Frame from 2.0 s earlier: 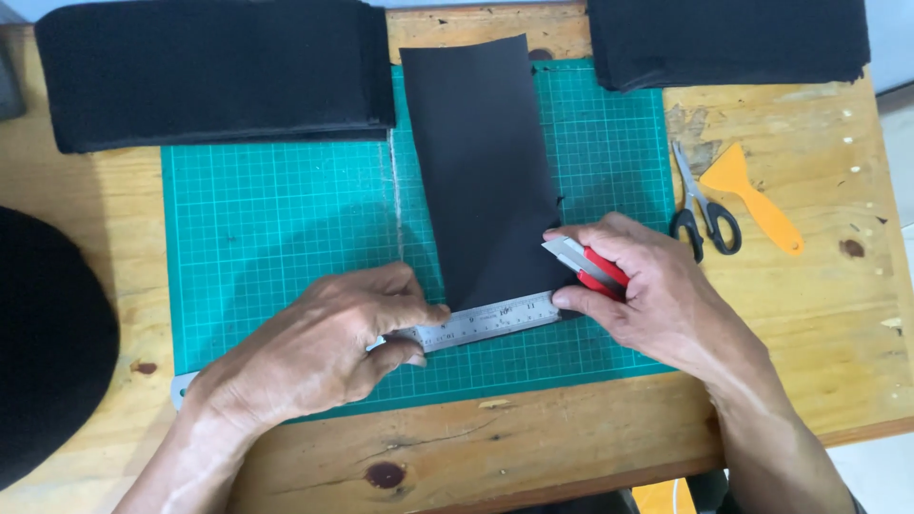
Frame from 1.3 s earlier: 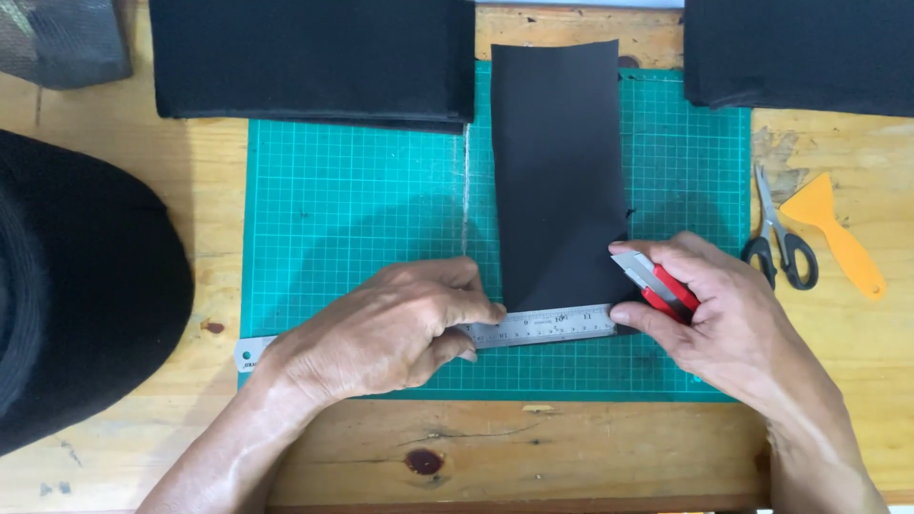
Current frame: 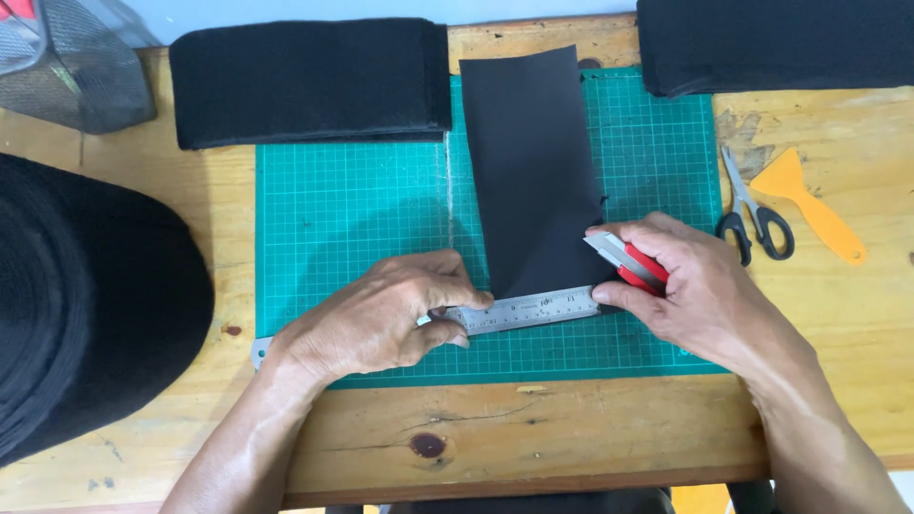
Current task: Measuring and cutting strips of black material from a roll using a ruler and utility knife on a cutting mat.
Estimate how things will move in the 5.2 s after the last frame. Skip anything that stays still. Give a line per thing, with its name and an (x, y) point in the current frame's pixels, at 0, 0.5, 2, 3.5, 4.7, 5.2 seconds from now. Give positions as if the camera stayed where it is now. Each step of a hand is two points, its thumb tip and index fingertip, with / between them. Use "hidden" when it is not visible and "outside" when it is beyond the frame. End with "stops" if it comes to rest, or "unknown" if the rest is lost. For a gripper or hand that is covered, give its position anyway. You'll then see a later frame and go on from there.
right hand: (598, 294)/(594, 231) (596, 296)/(594, 231) (601, 301)/(603, 254) stops

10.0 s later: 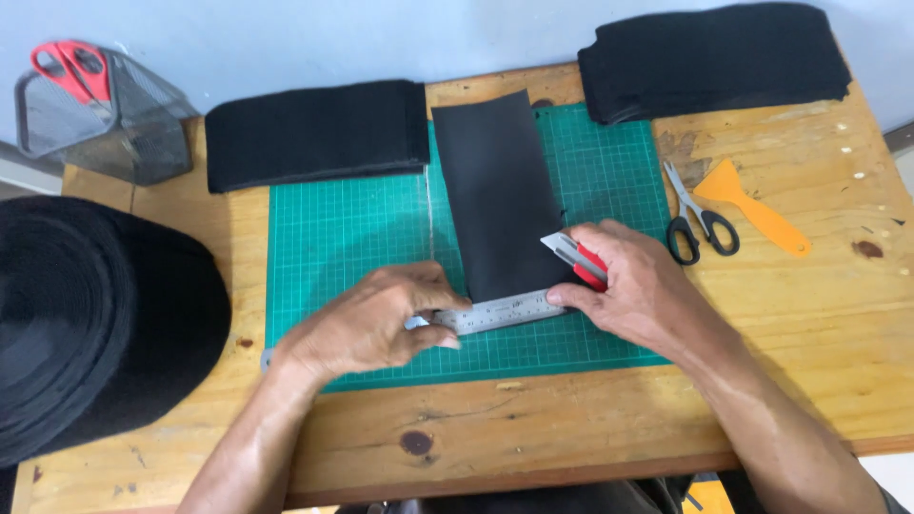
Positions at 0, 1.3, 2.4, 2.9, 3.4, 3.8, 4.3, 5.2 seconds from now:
steel ruler: (464, 318) (394, 323) (389, 323) stops
red utility knife: (584, 261) (613, 342) (587, 351) (588, 349) (576, 346) (575, 347) (582, 361) (592, 354)
left hand: (453, 334)/(471, 320) (508, 301)/(554, 299) (528, 292)/(560, 299) (528, 294)/(559, 301) (520, 297)/(556, 303) (521, 300)/(554, 304) (523, 298)/(552, 306) (526, 294)/(555, 304)
right hand: (551, 294)/(556, 243) (594, 354)/(596, 300) (576, 363)/(579, 305) (576, 362)/(581, 303) (576, 363)/(572, 307) (578, 367)/(571, 309) (582, 375)/(576, 316) (579, 356)/(581, 305)

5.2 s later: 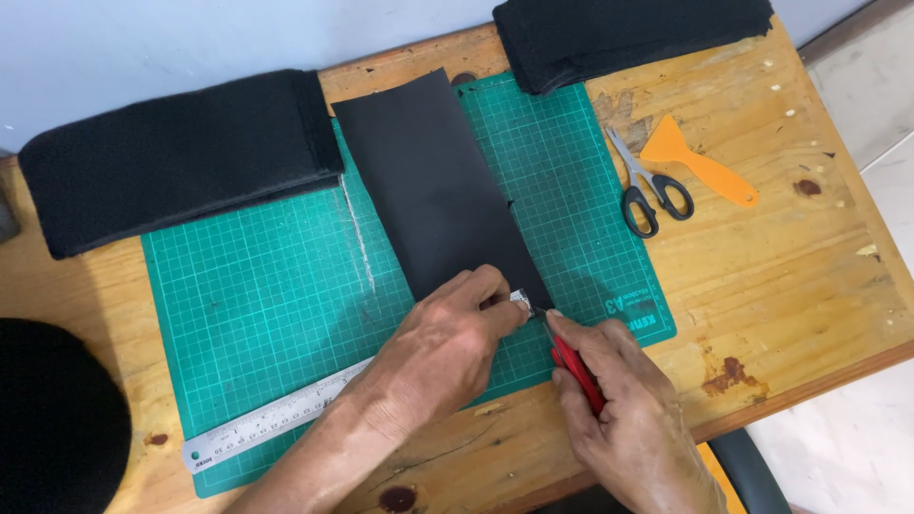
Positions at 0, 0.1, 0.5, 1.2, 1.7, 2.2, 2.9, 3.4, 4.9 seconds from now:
red utility knife: (577, 370) (576, 370) (571, 374) (566, 372) (609, 312) (568, 294) (616, 245) (614, 235) (614, 235)
left hand: (491, 312)/(524, 316) (490, 311)/(524, 317) (488, 314)/(523, 317) (488, 317)/(524, 318) (493, 314)/(528, 314) (502, 315)/(530, 311) (500, 315)/(533, 315) (500, 322)/(536, 321) (509, 330)/(509, 325)
right hand: (561, 369)/(553, 313) (560, 369)/(552, 312) (560, 371)/(544, 312) (570, 385)/(551, 327) (578, 327)/(586, 273) (552, 302)/(542, 261) (585, 262)/(609, 205) (567, 318)/(557, 287) (535, 313)/(538, 293)

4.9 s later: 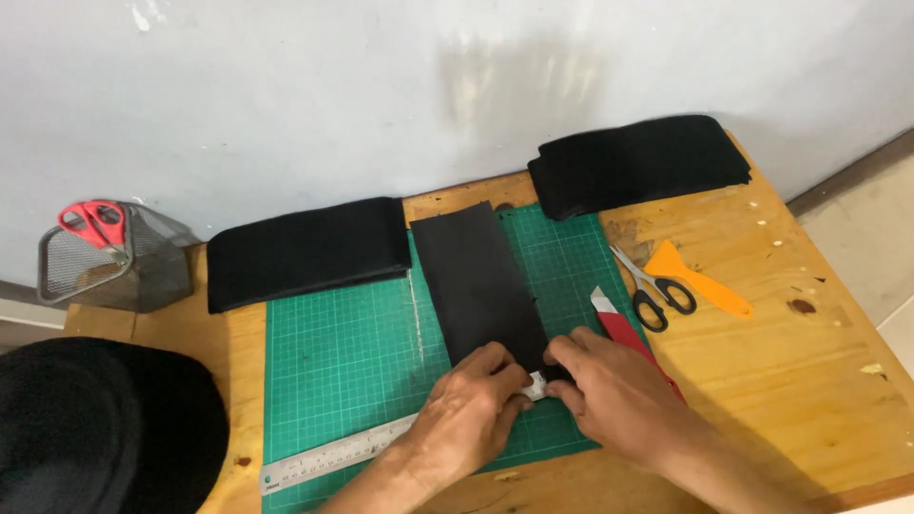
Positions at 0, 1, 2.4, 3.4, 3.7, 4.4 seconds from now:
steel ruler: (388, 435) (394, 439) (356, 460) (324, 455) stops
smooth black rectangular sheet: (481, 296) (480, 301) (474, 309) (493, 321) stops
left hand: (525, 396)/(524, 391) (495, 399)/(513, 389) (510, 406)/(508, 391) (486, 378)/(493, 374) (484, 379)/(492, 373) (477, 371)/(492, 372)
right hand: (549, 386)/(553, 370) (501, 280)/(513, 254) (483, 343)/(480, 293) (551, 373)/(539, 353) (546, 373)/(539, 338) (559, 360)/(548, 334)

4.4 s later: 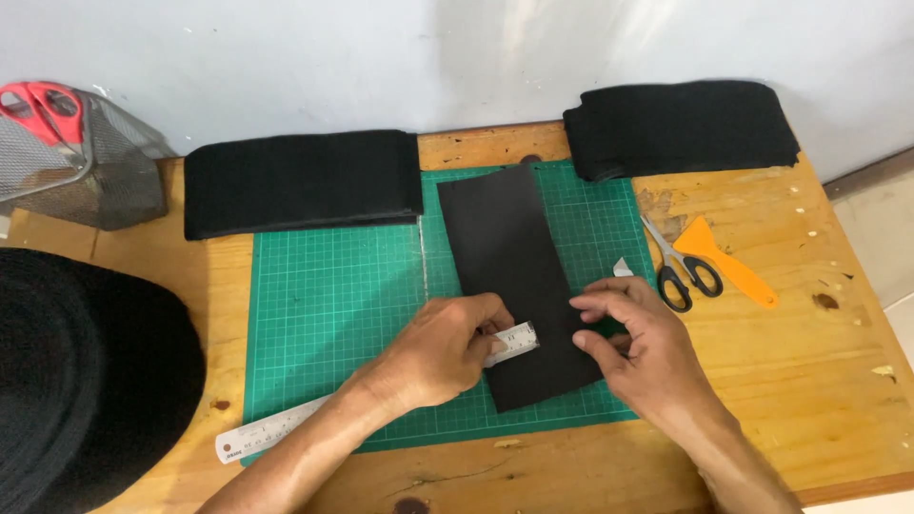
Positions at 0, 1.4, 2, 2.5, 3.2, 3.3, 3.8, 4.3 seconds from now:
steel ruler: (314, 410) (505, 372) (468, 383) (434, 390) stops
left hand: (493, 339)/(510, 341) (495, 362)/(509, 359) (501, 338)/(488, 324) (490, 299)/(457, 269) (484, 185)/(465, 153) (492, 173)/(476, 142) (472, 179)/(475, 161) (471, 179)/(467, 171)
right hand: (580, 334)/(570, 306) (580, 340)/(570, 342) (583, 341)/(574, 339) (585, 336)/(578, 343) (579, 334)/(574, 339) (577, 334)/(572, 341) (573, 335)/(564, 337) (573, 338)/(563, 337)

